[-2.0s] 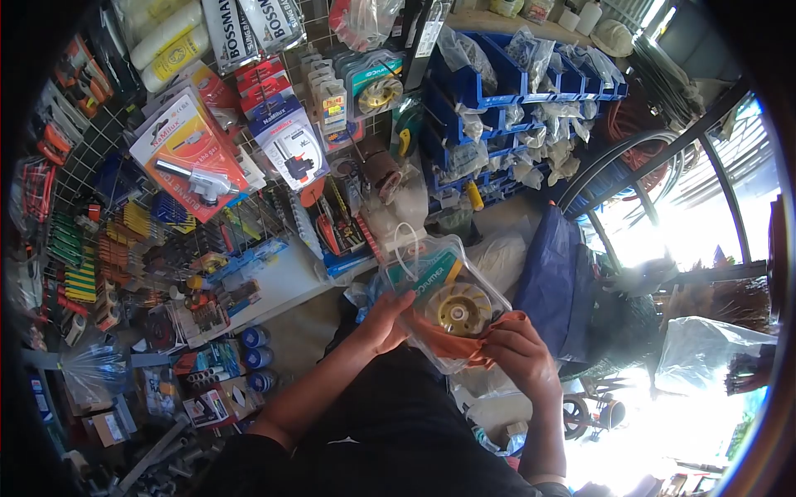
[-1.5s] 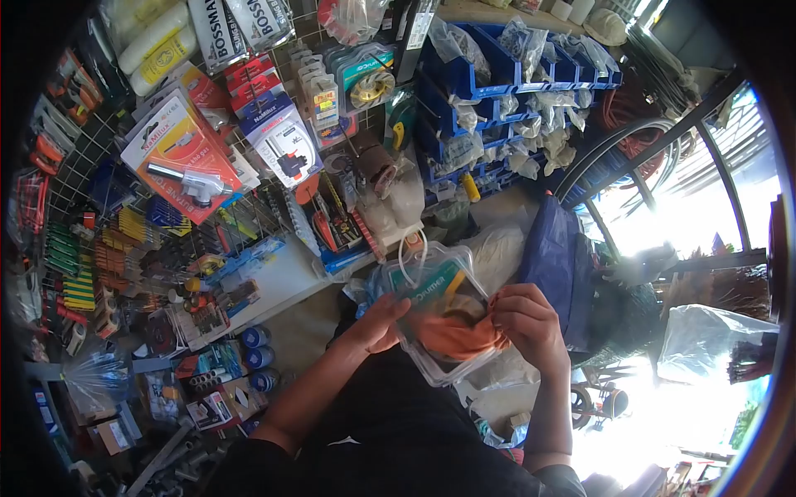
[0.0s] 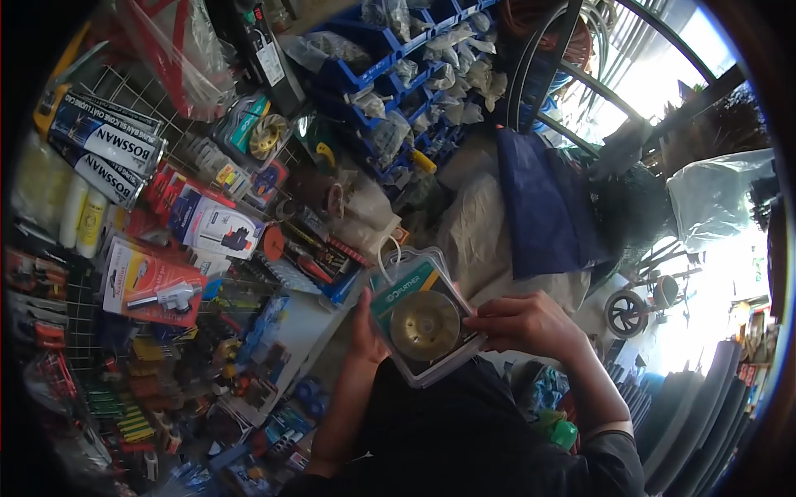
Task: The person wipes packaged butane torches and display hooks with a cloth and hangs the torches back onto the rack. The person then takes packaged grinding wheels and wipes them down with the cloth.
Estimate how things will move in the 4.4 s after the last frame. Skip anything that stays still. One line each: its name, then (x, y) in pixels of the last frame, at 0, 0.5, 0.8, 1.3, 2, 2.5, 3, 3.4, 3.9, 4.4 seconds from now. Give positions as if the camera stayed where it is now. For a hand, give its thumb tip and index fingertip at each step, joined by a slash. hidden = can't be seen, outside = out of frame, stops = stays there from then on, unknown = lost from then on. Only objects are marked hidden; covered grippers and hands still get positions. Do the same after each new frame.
zip-tied pair of packaged grinding wheels: (423, 319) (422, 323) (422, 298) (429, 325) (413, 327) (412, 319) (377, 254) (365, 240) (353, 224) (364, 250)
orange cloth: hidden (472, 304) (441, 225) (447, 236) (466, 324) (442, 314) (423, 300) (417, 300) (399, 294) (386, 328)
left hand: (362, 287)/(404, 281) (357, 314)/(410, 286) (400, 329)/(412, 296) (397, 330)/(411, 300) (384, 319)/(396, 299) (389, 307)/(409, 294) (403, 306)/(392, 297) (393, 306)/(372, 295) (354, 288)/(326, 285) (337, 285)/(365, 273)
right hand: (488, 345)/(470, 321) (473, 294)/(472, 271) (424, 162)/(433, 164) (437, 205)/(440, 219) (466, 332)/(442, 316) (448, 290)/(445, 278) (419, 250)/(421, 244) (411, 234)/(410, 233) (392, 223)/(393, 223) (409, 282)/(411, 289)

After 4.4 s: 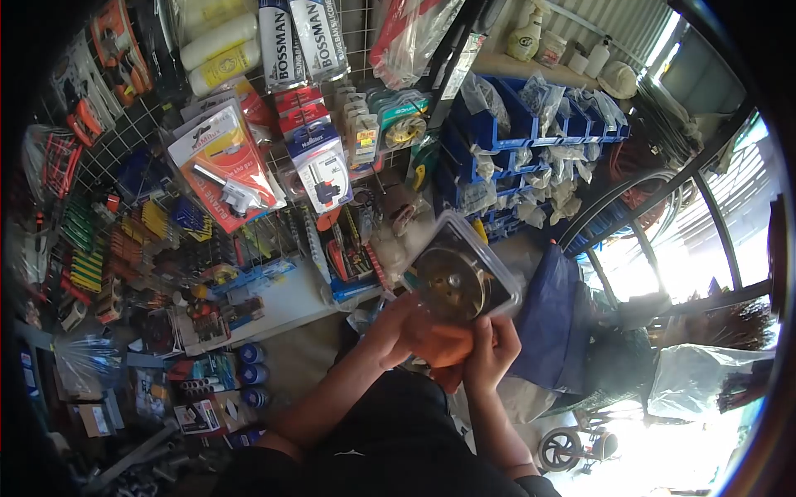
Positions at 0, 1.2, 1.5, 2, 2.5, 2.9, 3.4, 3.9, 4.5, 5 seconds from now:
zip-tied pair of packaged grinding wheels: (456, 276) (455, 327) (449, 349) (453, 363) (456, 365) (473, 358) (482, 395) (502, 358) (522, 325) (538, 310)
orange cloth: (440, 344) (409, 351) (387, 346) (386, 333) (407, 326) (417, 309) (480, 329) (463, 336) (478, 351) (504, 338)
left hand: (412, 289)/(436, 293) (426, 300)/(439, 313) (428, 307)/(431, 324) (447, 330)/(436, 334) (438, 316)/(439, 295) (409, 324)/(403, 297) (495, 383)/(520, 359) (463, 362)/(476, 344) (481, 379)/(497, 373) (516, 383)/(533, 353)
right hand: (484, 318)/(476, 325) (469, 340)/(443, 330) (462, 335)/(444, 325) (471, 336)/(451, 328) (496, 323)/(451, 301) (524, 319)/(477, 288) (508, 338)/(464, 302) (552, 332)/(522, 289) (573, 317)/(569, 278) (561, 326)/(559, 276)

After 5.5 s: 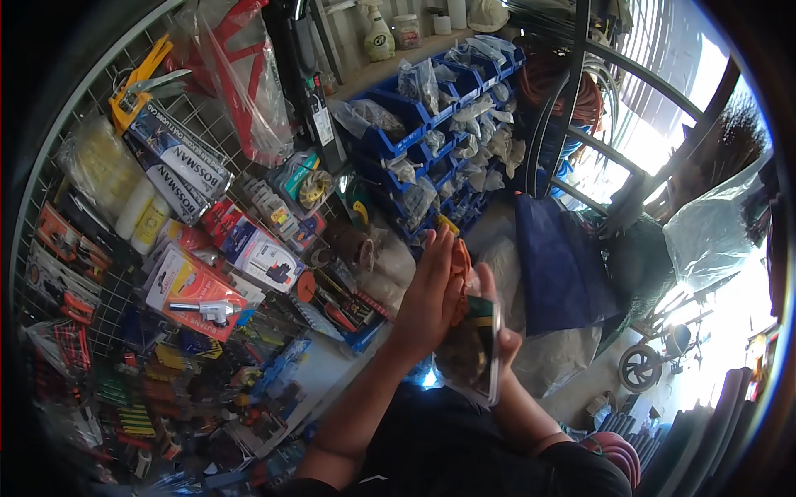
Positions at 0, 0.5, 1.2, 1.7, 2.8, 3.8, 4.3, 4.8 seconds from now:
zip-tied pair of packaged grinding wheels: (473, 345) (491, 325) (450, 345) (455, 304) (497, 324) (476, 362) (466, 325) (468, 314)
orange cloth: (459, 273) (459, 367) (419, 368) (409, 358) (440, 309) (422, 303) (431, 291) (479, 338)
left hand: (456, 277)/(447, 232) (452, 366)/(446, 331) (416, 310)/(447, 315) (422, 317)/(435, 309) (462, 314)/(445, 290) (484, 309)/(492, 279) (418, 315)/(422, 285) (487, 363)/(485, 344)
right hand: (509, 334)/(470, 263) (549, 303)/(518, 232) (504, 389)/(445, 357) (483, 367)/(466, 339) (512, 314)/(487, 302) (455, 316)/(428, 309) (477, 314)/(447, 307) (441, 346)/(433, 334)

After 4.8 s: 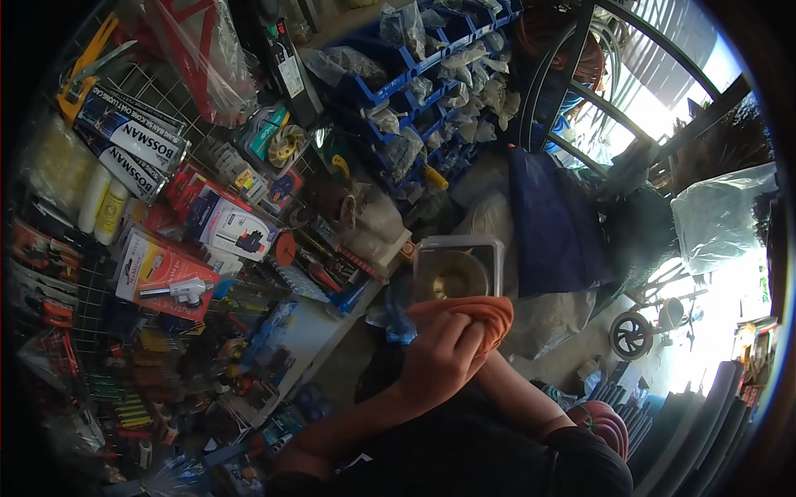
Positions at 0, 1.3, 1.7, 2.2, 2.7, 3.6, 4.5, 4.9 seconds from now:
zip-tied pair of packaged grinding wheels: (458, 278) (488, 316) (494, 311) (493, 266) (417, 336) (447, 372) (461, 370) (451, 345)
orange cloth: (470, 317) (460, 239) (477, 268) (475, 215) (459, 229) (423, 317) (418, 321) (509, 256)
left hand: (479, 345)/(477, 325) (465, 309)/(463, 286) (404, 306)/(398, 271) (444, 333)/(436, 301) (376, 341)/(388, 298) (372, 318)/(396, 290) (433, 328)/(449, 296) (425, 332)/(450, 300)
right hand: (428, 314)/(419, 300) (483, 275)/(462, 254) (496, 263)/(468, 247) (506, 228)/(467, 210) (470, 227)/(443, 207) (427, 327)/(410, 324) (443, 335)/(430, 319) (550, 234)/(541, 221)

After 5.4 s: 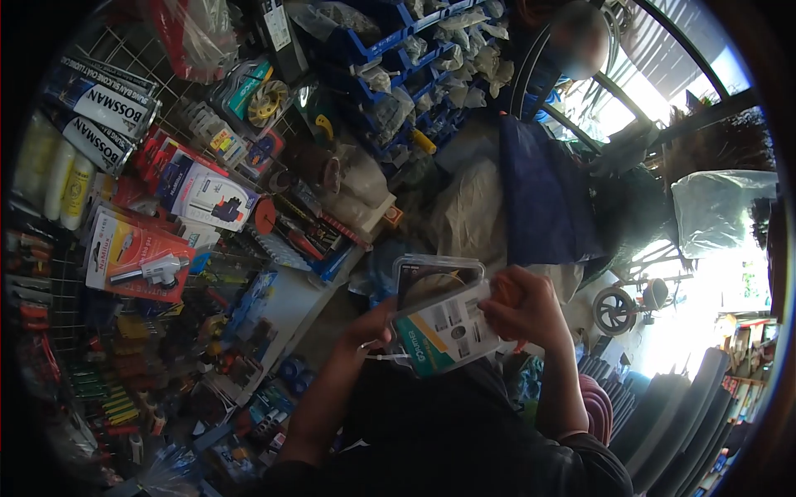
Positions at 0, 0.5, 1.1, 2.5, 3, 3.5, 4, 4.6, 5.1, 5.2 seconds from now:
zip-tied pair of packaged grinding wheels: (443, 318) (424, 310) (435, 248) (405, 263) (412, 261) (407, 262) (385, 288) (398, 290) (347, 266) (342, 263)
orange cloth: (505, 302) (470, 270) (360, 282) (360, 317) (354, 316) (353, 315) (431, 255) (445, 254) (471, 292) (477, 289)
left hand: (389, 337)/(427, 294) (387, 328)/(409, 291) (368, 304)/(385, 276) (352, 312)/(377, 284) (352, 308)/(379, 284) (343, 305)/(370, 279) (374, 319)/(377, 277) (372, 321)/(378, 279) (328, 282)/(321, 250) (318, 282)/(314, 247)
right hand: (487, 308)/(497, 288) (458, 273)/(469, 249) (393, 328)/(372, 306) (403, 338)/(384, 313) (397, 335)/(376, 309) (394, 345)/(371, 324) (438, 292)/(425, 262) (459, 259)/(448, 238) (483, 300)/(480, 288) (485, 296)/(483, 283)

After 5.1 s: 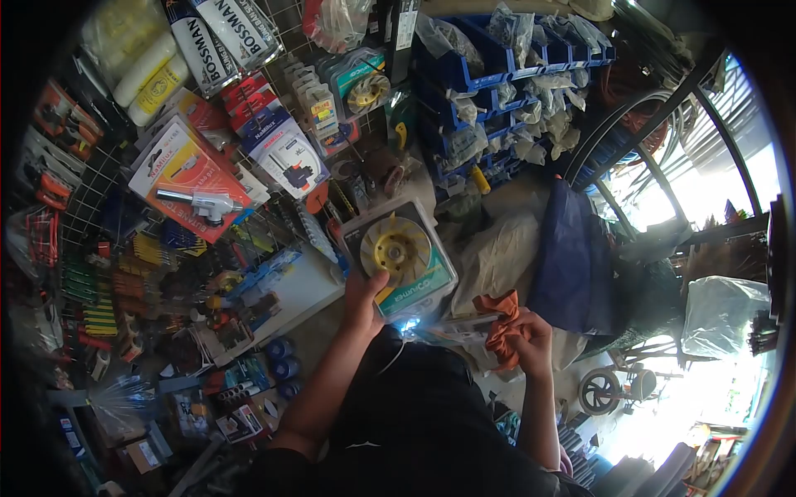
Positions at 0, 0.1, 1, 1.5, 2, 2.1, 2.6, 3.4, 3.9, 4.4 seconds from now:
zip-tied pair of packaged grinding wheels: (403, 267) (399, 263) (422, 262) (446, 260) (440, 268) (441, 275) (429, 335) (430, 298) (436, 301) (436, 300)
orange cloth: (501, 326) (505, 325) (469, 331) (469, 327) (463, 322) (464, 324) (485, 325) (484, 324) (457, 300) hidden
left hand: (385, 276)/(381, 245) (379, 272)/(377, 240) (409, 289)/(403, 243) (426, 287)/(416, 241) (376, 280)/(424, 286) (380, 279)/(425, 280) (407, 293)/(429, 286) (412, 284)/(430, 279) (417, 289)/(433, 284) (430, 291)/(439, 282)
right hand: (508, 336)/(510, 324) (510, 333)/(513, 321) (468, 321)/(459, 287) (462, 296)/(453, 289) (463, 294)/(456, 289) (464, 299)/(457, 292) (465, 327)/(459, 294) (487, 304)/(480, 291) (459, 305)/(439, 294) (491, 282)/(438, 278)

